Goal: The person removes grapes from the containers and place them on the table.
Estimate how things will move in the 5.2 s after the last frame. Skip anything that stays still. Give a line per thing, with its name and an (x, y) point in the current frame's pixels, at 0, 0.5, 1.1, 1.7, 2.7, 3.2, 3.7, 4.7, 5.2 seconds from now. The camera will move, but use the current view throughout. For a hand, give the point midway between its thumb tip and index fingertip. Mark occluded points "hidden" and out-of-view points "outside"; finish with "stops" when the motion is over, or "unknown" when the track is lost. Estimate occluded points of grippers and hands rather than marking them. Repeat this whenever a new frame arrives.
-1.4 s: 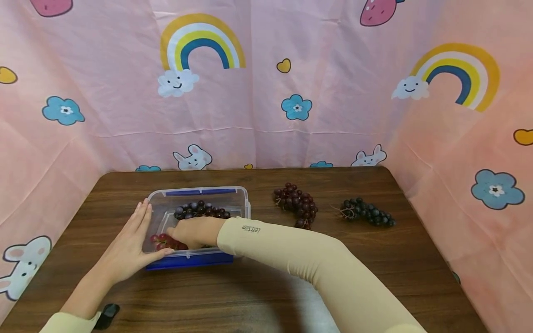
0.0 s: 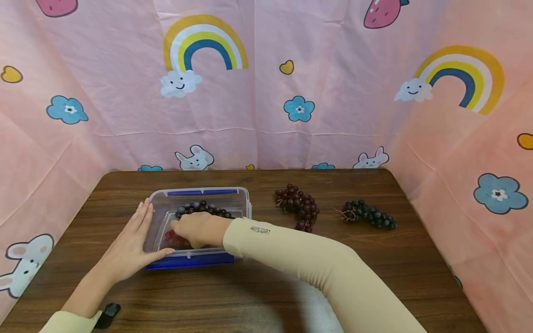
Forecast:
light red grape bunch: (182, 240) (189, 233) (201, 222) (216, 218) (245, 222) (267, 230) (294, 236) (332, 238) (356, 243)
right hand: (177, 238) (184, 232) (196, 225) (213, 223) (240, 225) (260, 231) (285, 239) (324, 243) (344, 248)

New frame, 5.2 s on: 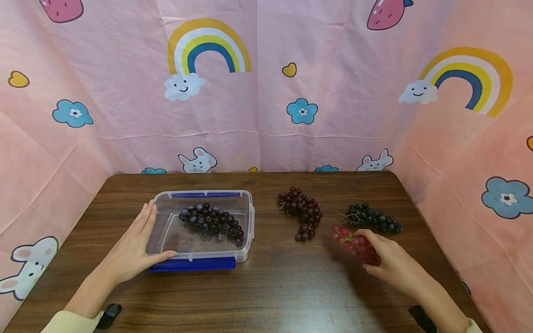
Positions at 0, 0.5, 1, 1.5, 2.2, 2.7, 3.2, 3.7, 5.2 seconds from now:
light red grape bunch: (360, 247) (371, 253) (378, 256) (382, 258) (386, 260) stops
right hand: (348, 251) (362, 257) (370, 260) (378, 262) (390, 278) (348, 272) (300, 259) (268, 251) (203, 225)

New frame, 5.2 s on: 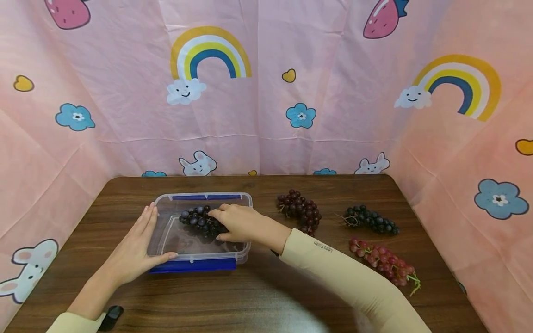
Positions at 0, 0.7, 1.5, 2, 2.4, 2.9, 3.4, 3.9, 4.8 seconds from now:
dark purple grape bunch: (212, 224) (212, 224) (207, 223) (206, 224) (204, 224) (202, 222) (201, 220) (204, 216) (219, 211)
right hand: (204, 226) (195, 222) (194, 225) (194, 226) (190, 225) (189, 222) (189, 222) (193, 216) (207, 211)

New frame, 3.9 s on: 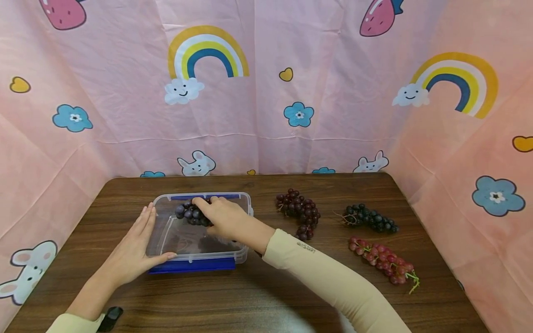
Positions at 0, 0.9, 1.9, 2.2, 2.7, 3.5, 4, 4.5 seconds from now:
dark purple grape bunch: (202, 216) (218, 211) (252, 215) (265, 219) (284, 229) (295, 245) (296, 252) (298, 254)
right hand: (192, 216) (205, 211) (241, 217) (253, 220) (272, 229) (283, 244) (283, 252) (284, 253)

